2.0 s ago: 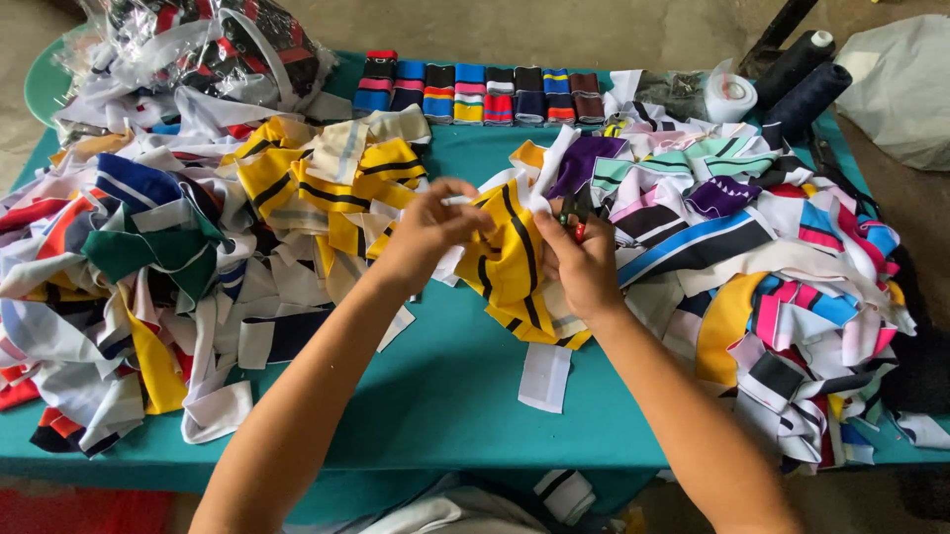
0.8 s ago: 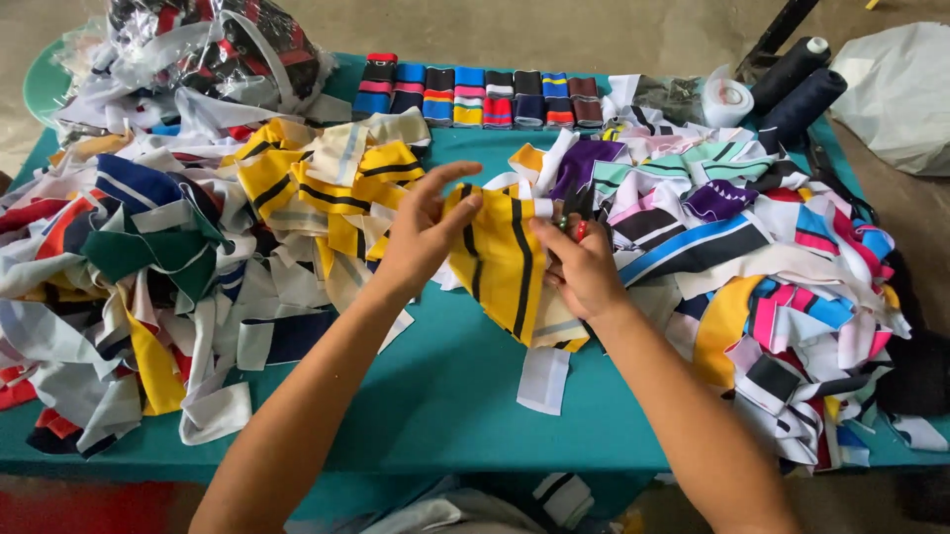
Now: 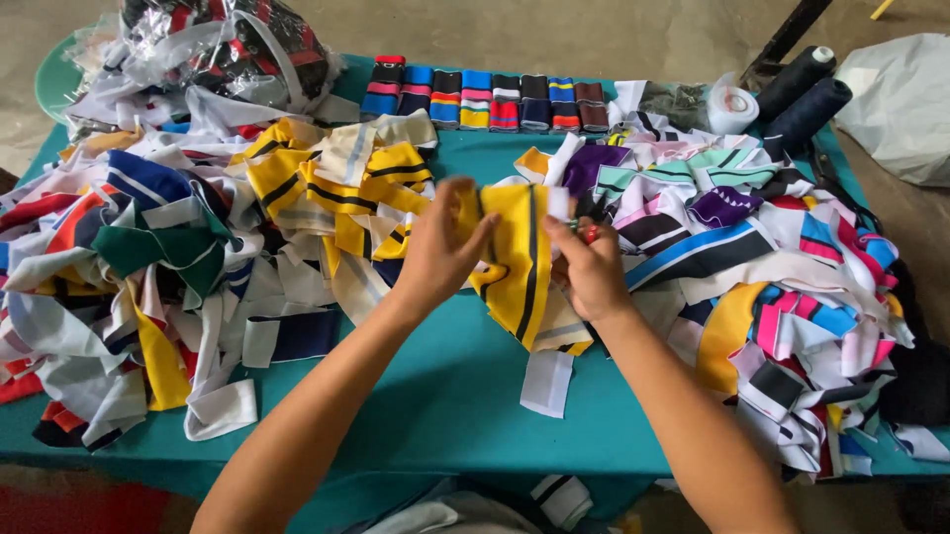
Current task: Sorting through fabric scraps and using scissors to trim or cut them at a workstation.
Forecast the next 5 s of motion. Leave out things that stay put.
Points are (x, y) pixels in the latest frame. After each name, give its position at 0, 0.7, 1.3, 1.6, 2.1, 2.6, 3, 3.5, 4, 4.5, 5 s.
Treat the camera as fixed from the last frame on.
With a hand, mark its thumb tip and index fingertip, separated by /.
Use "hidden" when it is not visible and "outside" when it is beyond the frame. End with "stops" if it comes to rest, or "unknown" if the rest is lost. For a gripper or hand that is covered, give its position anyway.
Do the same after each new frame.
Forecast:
yellow fabric with black stripes: (512, 255) (502, 268) (495, 270) (494, 276) (498, 275) (486, 258) (480, 246) (486, 255) stops
small red-handled thread snips: (585, 224) (558, 231) (553, 231) (549, 228) (573, 223) (576, 216) (529, 239) hidden hidden hidden hidden
left hand: (500, 221)/(477, 184) (513, 230)/(495, 219) (493, 210)/(486, 202) (509, 236)/(481, 166) (513, 242)/(487, 163) (469, 207)/(448, 149) (480, 209)/(425, 130) (491, 219)/(436, 125) (489, 221)/(430, 125) (494, 227)/(436, 130) (499, 228)/(438, 126)
right hand: (530, 202)/(555, 238) (505, 222)/(540, 257) (508, 236)/(508, 207) (516, 233)/(518, 246) (528, 217)/(533, 230) (554, 206)/(544, 219) (537, 217)/(517, 267) (526, 224)/(526, 287) (520, 227)/(517, 275) (525, 228)/(520, 279) (520, 218)/(515, 273)

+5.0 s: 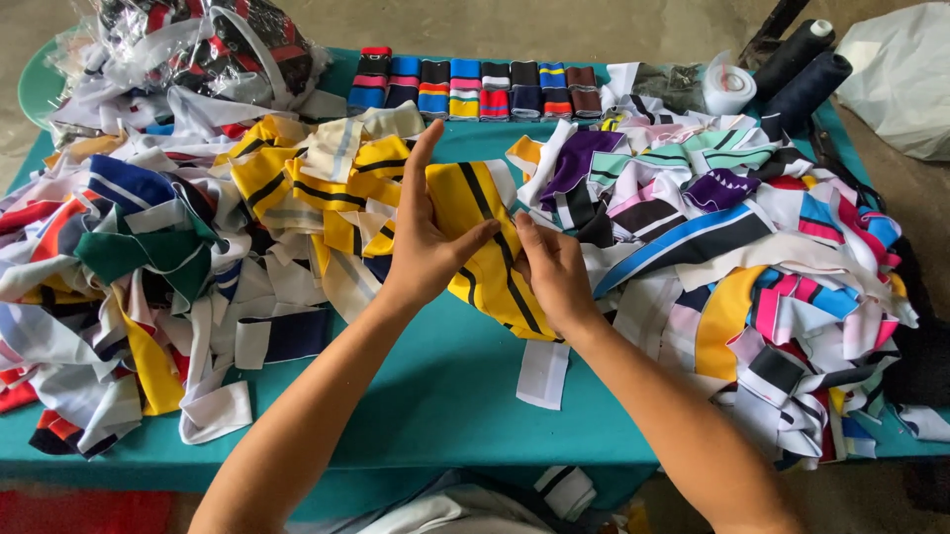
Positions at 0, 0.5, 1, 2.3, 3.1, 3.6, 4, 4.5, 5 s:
yellow fabric with black stripes: (484, 252) (483, 252) (486, 239) (491, 235) (493, 237) (496, 238) (499, 239) (501, 239) (505, 244)
left hand: (492, 219)/(425, 117) (494, 223)/(426, 120) (501, 230)/(436, 126) (510, 236)/(449, 126) (511, 244)/(456, 130) (514, 247)/(463, 134) (515, 249)/(469, 136) (517, 255)/(473, 143) (521, 260)/(482, 143)
right hand: (513, 208)/(510, 264) (513, 202)/(516, 263) (513, 198)/(514, 258) (518, 190)/(503, 243) (524, 191)/(493, 223) (527, 185)/(502, 232) (519, 188)/(500, 238) (532, 189)/(503, 242) (534, 192)/(506, 234)

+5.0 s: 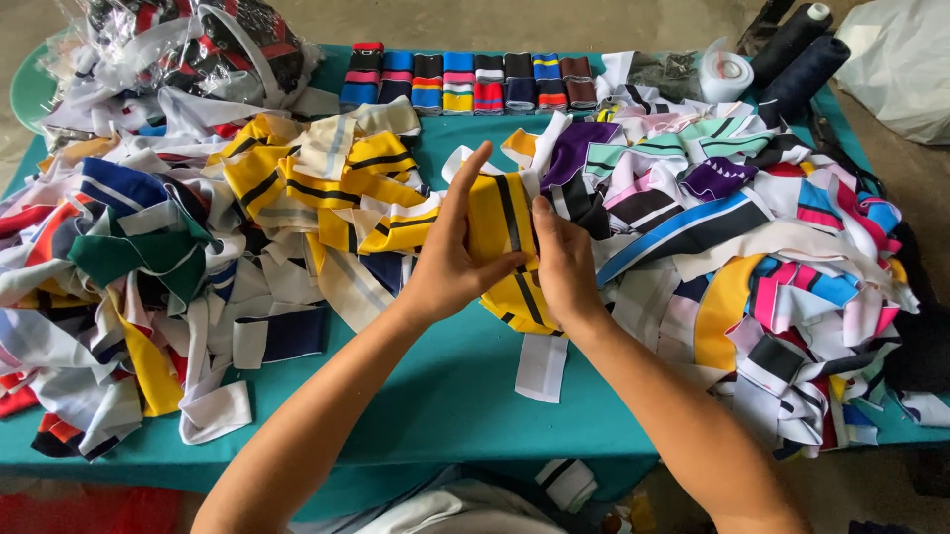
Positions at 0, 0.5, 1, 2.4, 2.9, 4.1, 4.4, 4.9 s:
yellow fabric with black stripes: (503, 242) (503, 240) (507, 242) (510, 244) (501, 240) (495, 262) (497, 258) (498, 269)
left hand: (520, 257)/(478, 141) (519, 255)/(478, 142) (522, 262)/(486, 143) (525, 280)/(514, 160) (513, 259)/(481, 135) (505, 216)/(514, 229) (516, 228)/(503, 234) (516, 223)/(507, 250)
right hand: (531, 189)/(504, 231) (534, 185)/(501, 225) (534, 179)/(502, 224) (541, 188)/(508, 213) (541, 199)/(531, 249) (500, 230)/(513, 251) (504, 231)/(514, 243) (510, 232)/(520, 248)

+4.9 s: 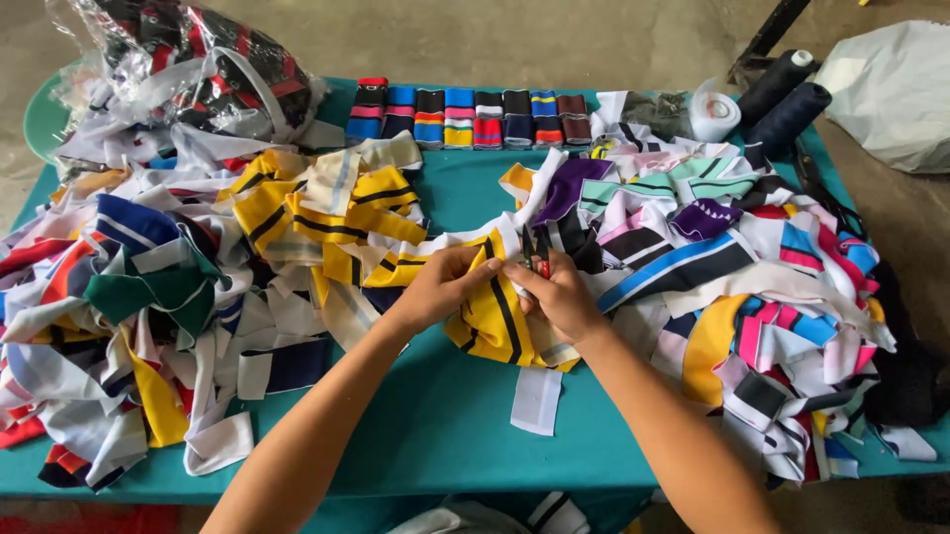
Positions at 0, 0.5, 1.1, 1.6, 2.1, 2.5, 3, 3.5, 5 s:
yellow fabric with black stripes: (491, 304) (490, 303) (487, 305) (483, 309) (485, 302) (492, 303) (491, 303) (479, 285) (483, 280)
left hand: (508, 263)/(500, 286) (504, 256)/(485, 262) (493, 249)/(482, 266) (485, 258)/(481, 271) (491, 254)/(486, 260) (502, 271)/(481, 199) (507, 268)/(507, 232) (477, 245)/(464, 201) (493, 267)/(473, 201)
right hand: (503, 267)/(513, 283) (493, 265)/(505, 278) (497, 274)/(507, 290) (490, 276)/(510, 298) (497, 264)/(518, 289) (509, 258)/(521, 280) (523, 243)/(519, 240) (516, 259)/(520, 301) (514, 250)/(515, 298)

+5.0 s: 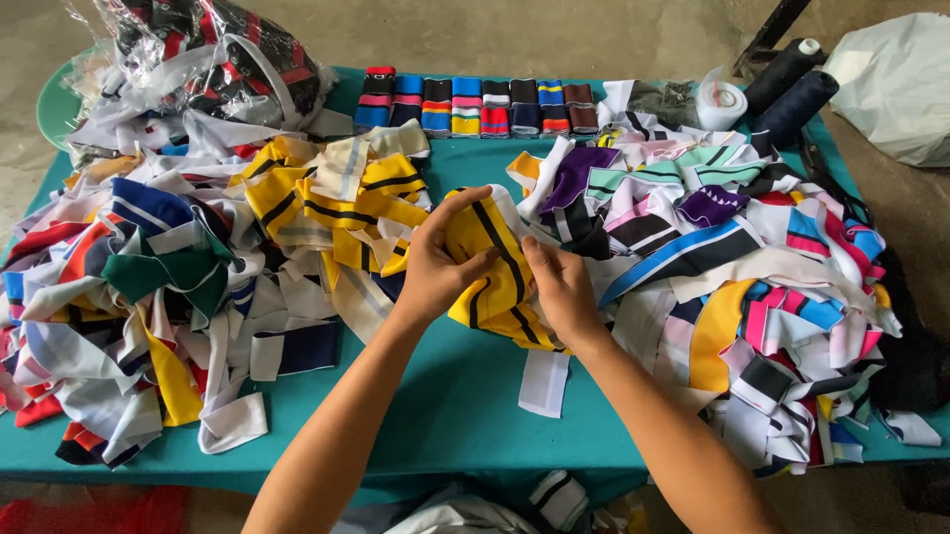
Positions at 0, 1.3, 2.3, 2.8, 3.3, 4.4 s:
left hand: (499, 254)/(480, 187) (508, 265)/(492, 191) (514, 278)/(504, 197) (517, 285)/(511, 200) (519, 289)/(514, 203) (521, 295)/(522, 205)
right hand: (520, 237)/(521, 286) (523, 238)/(518, 279) (523, 236)/(508, 269) (520, 226)/(505, 263) (525, 230)/(511, 269) (526, 225)/(521, 277)

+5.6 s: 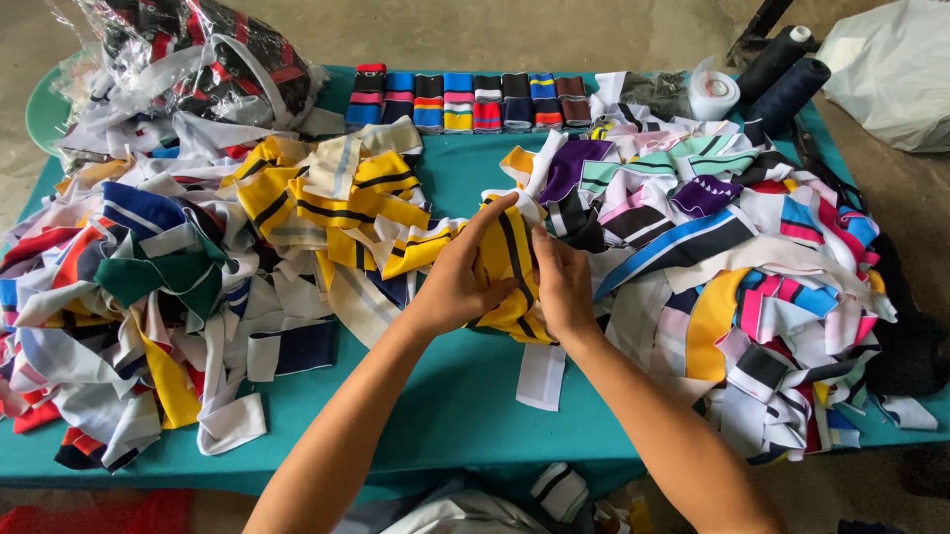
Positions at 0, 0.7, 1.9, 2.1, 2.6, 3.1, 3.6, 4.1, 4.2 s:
yellow fabric with black stripes: (505, 267) (497, 274) (487, 278) (482, 271) (502, 264) (488, 241) (504, 288) (512, 287) (514, 282)
small red-handled thread snips: hidden (562, 233) (544, 242) (534, 246) (546, 239) (564, 225) (542, 250) (595, 242) hidden
left hand: (512, 288)/(511, 191) (514, 270)/(515, 209) (501, 249)/(474, 234) (501, 244)/(458, 228) (492, 230)/(500, 272) (463, 221)/(432, 187) (520, 246)/(513, 255) (492, 254)/(469, 255) (468, 240)/(459, 225)
right hand: (531, 218)/(522, 275) (536, 221)/(531, 235) (498, 262)/(514, 243) (480, 275)/(492, 248) (507, 261)/(528, 260) (514, 251)/(525, 231) (499, 287)/(519, 268) (566, 277)/(552, 259) (586, 265)/(570, 238)

